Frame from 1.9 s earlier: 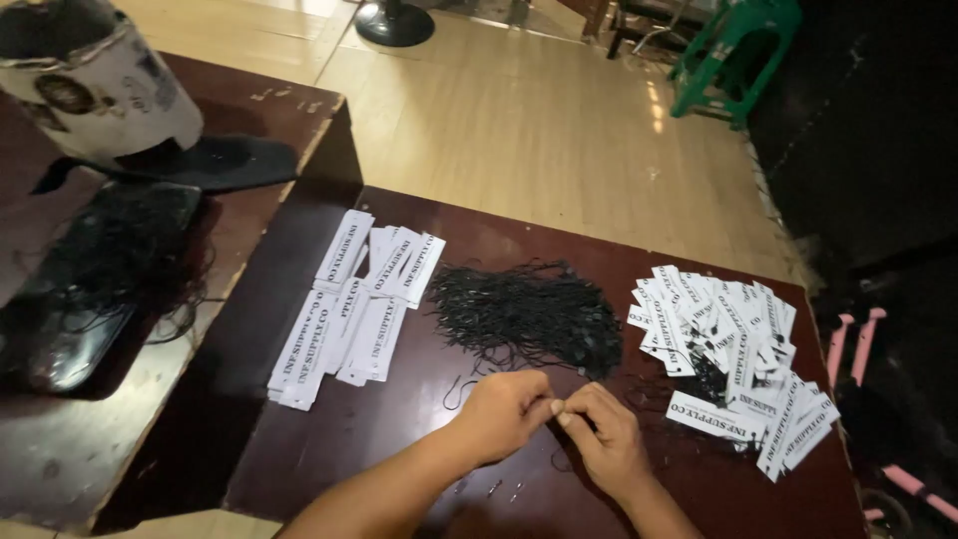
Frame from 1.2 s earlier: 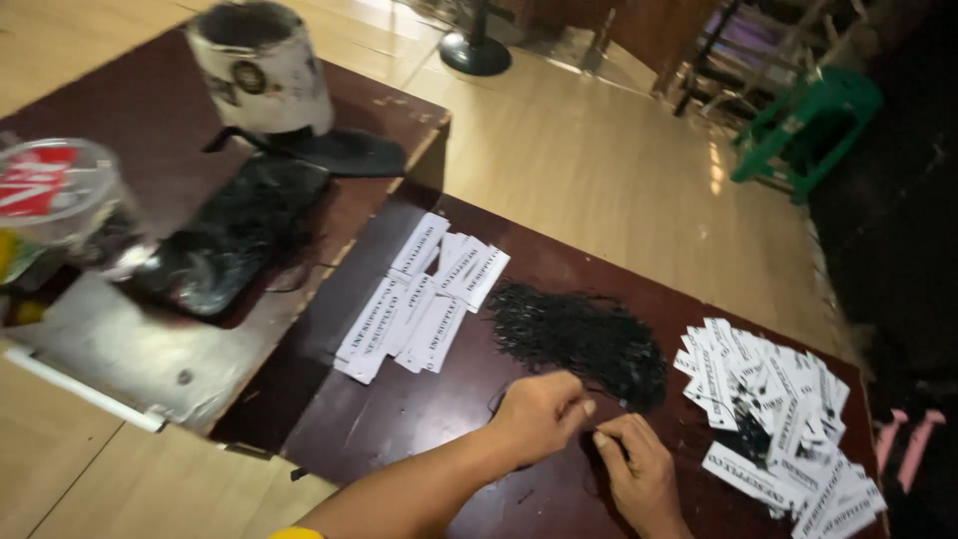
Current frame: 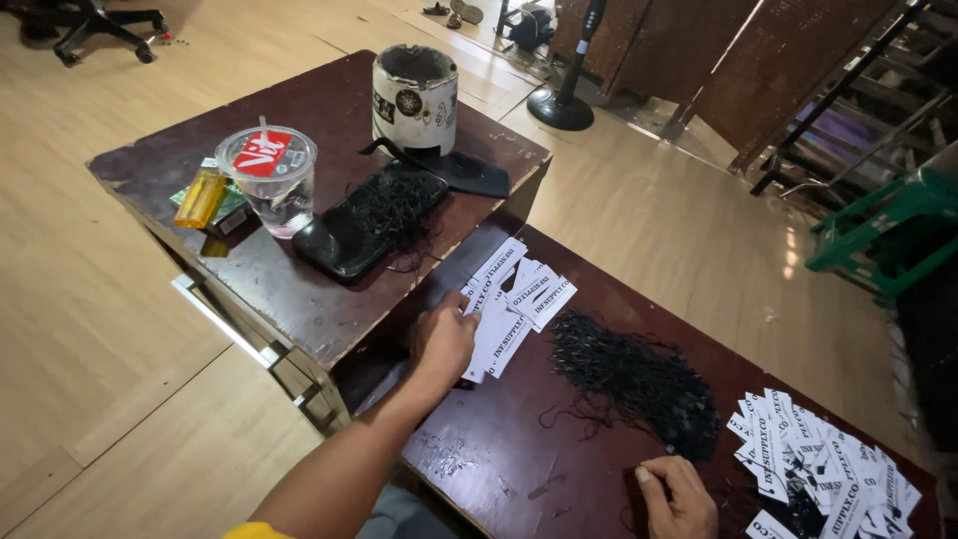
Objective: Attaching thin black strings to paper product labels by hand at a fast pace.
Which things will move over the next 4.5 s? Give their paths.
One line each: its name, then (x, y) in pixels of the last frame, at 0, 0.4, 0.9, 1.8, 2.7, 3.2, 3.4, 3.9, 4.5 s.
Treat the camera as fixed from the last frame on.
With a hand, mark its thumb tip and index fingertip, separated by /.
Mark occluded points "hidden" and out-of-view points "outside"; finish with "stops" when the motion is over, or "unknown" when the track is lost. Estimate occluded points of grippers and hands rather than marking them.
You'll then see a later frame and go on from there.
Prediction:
white printed paper label: (469, 299) (467, 305) (604, 442) (649, 459) (640, 483) (623, 501) (628, 498) (630, 483) (682, 453)
thin black string: hidden hidden hidden (648, 491) (653, 483) (646, 487) (647, 485) (642, 486) (632, 453)
left hand: (475, 316)/(466, 305) (480, 311)/(477, 305) (592, 429)/(607, 425) (646, 448)/(637, 419) (654, 476)/(660, 467) (641, 475)/(635, 481) (644, 473)/(632, 481) (633, 458)/(632, 467) (606, 387)/(591, 394)
right hand: (644, 465)/(639, 479) (642, 468)/(638, 478) (639, 483)/(634, 481) (665, 476)/(657, 482) (665, 473)/(661, 476) (655, 485)/(649, 488) (652, 484)/(647, 489) (649, 486)/(652, 486) (675, 481)/(670, 485)

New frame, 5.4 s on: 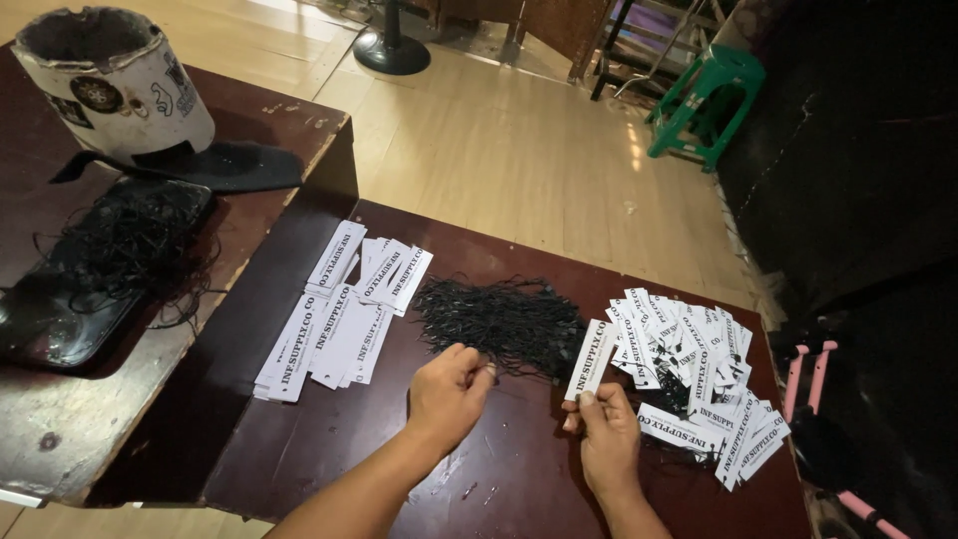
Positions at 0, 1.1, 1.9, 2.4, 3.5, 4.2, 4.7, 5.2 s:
white printed paper label: (591, 364) (637, 383) (771, 446) stops
thin black string: (531, 385) (563, 421) hidden hidden hidden hidden hidden hidden
thin black string: hidden hidden hidden hidden (498, 394) (528, 374) (536, 369) (550, 369)
left hand: (487, 368)/(477, 384) (515, 412)/(522, 385) (521, 407)/(526, 386) (479, 353)/(486, 338) (486, 378)/(490, 375) (476, 355)/(470, 355) (467, 346)/(472, 339) (474, 347)/(470, 349)
right hand: (584, 394)/(584, 403) (627, 419)/(626, 421) (747, 483)/(745, 473) (663, 436)/(666, 424) (513, 402)/(516, 409) (587, 371)/(583, 374) (607, 373)/(608, 367) (630, 373)/(633, 365)

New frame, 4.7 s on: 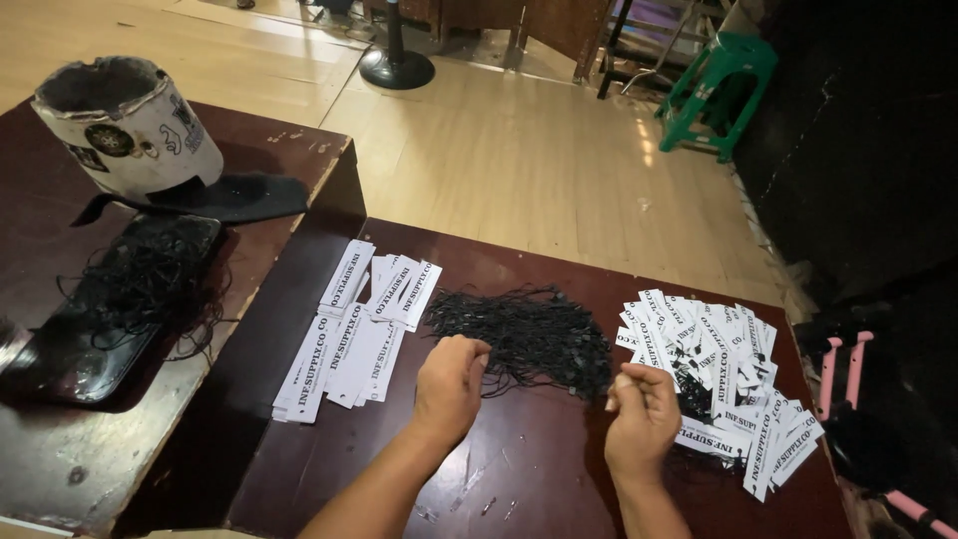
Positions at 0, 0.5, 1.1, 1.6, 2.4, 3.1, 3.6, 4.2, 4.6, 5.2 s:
white printed paper label: (314, 370) (314, 370) (314, 370) (314, 370) (314, 370) (312, 345) (353, 343) (441, 390) (496, 402) (553, 424)
thin black string: (551, 377) (565, 377) (531, 407) (525, 424) (526, 414) (526, 424) (528, 424) (528, 429) (536, 418) (567, 402)
left hand: (480, 357)/(486, 350) (487, 358)/(484, 360) (529, 409)/(519, 404) (524, 409)/(515, 411) (523, 408)/(532, 385) (338, 371)/(342, 366) (361, 372)/(363, 356) (446, 366)/(444, 363) (497, 391)/(510, 371) (561, 407)/(566, 390)
right hand: (623, 379)/(624, 372) (647, 377)/(650, 369) (542, 423)/(535, 393) (525, 424)/(531, 431) (526, 420)/(530, 430) (529, 413)/(526, 423) (528, 412)/(527, 424) (528, 416)/(527, 427) (541, 406)/(536, 417) (570, 404)/(571, 409)

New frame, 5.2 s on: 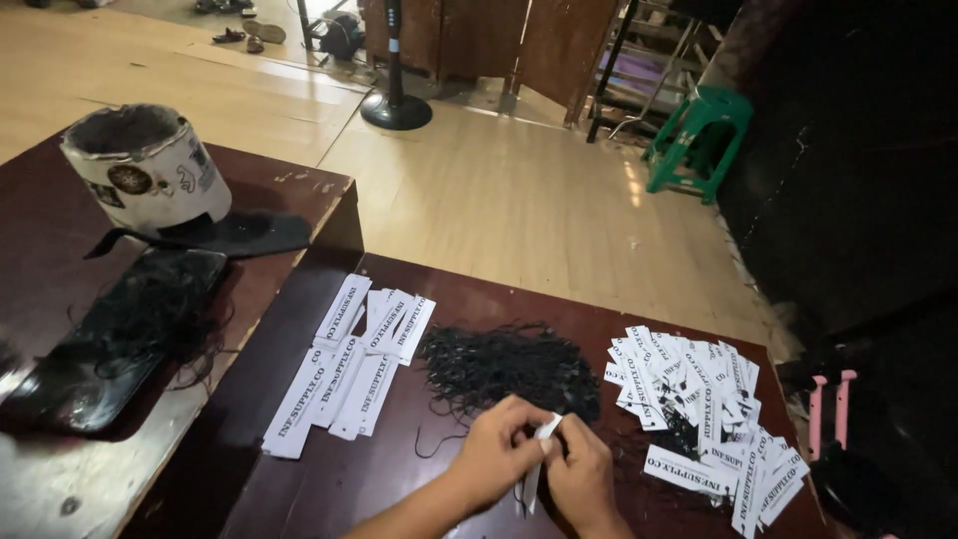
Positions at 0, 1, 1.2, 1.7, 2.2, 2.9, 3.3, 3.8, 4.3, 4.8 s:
white printed paper label: (539, 461) (523, 445) (516, 449) (503, 464) (499, 471) (503, 475) (506, 478) (505, 488) stops
thin black string: (554, 439) (528, 454) (521, 461) (519, 463) (523, 463) (529, 453) hidden hidden hidden hidden
left hand: (547, 444)/(552, 427) (536, 432)/(541, 429) (531, 426)/(533, 434) (531, 429)/(526, 436) (528, 426)/(520, 438) (523, 420)/(517, 435) (527, 420)/(522, 435) (528, 422)/(526, 434) (531, 424)/(527, 437) (529, 427)/(521, 442)
right hand: (557, 441)/(557, 447) (547, 431)/(548, 444) (538, 432)/(545, 450) (532, 434)/(540, 455) (533, 438)/(532, 420) (532, 443)/(545, 452) (538, 445)/(541, 443) (546, 449)/(543, 446) stops

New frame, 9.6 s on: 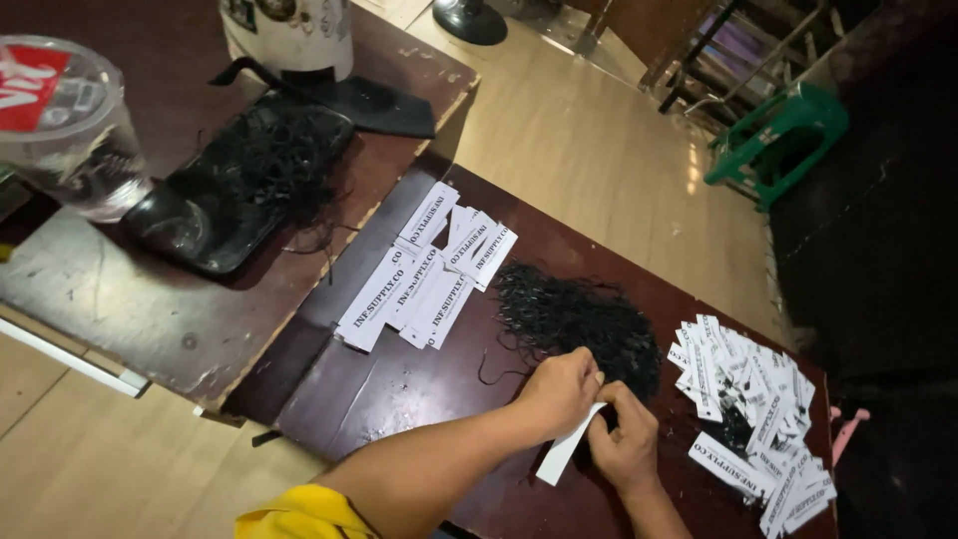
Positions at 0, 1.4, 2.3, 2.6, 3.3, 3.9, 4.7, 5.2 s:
white printed paper label: (567, 445) (663, 367) (755, 366) (765, 369) (806, 407) (786, 413) stops
thin black string: hidden (606, 376) (645, 410) (689, 419) hidden hidden hidden hidden
left hand: (599, 373)/(588, 383) (553, 307)/(547, 318) (604, 406)/(603, 404) (612, 403)/(606, 399) (593, 383)/(592, 384) (585, 366)/(584, 368) (594, 374)/(594, 381) (602, 404)/(623, 375)
right hand: (606, 413)/(597, 408) (664, 403)/(656, 410) (742, 405)/(736, 416) (748, 406)/(763, 413) (788, 424)/(780, 426) (663, 403)/(661, 404) (625, 408)/(620, 409) (634, 407)/(626, 409)

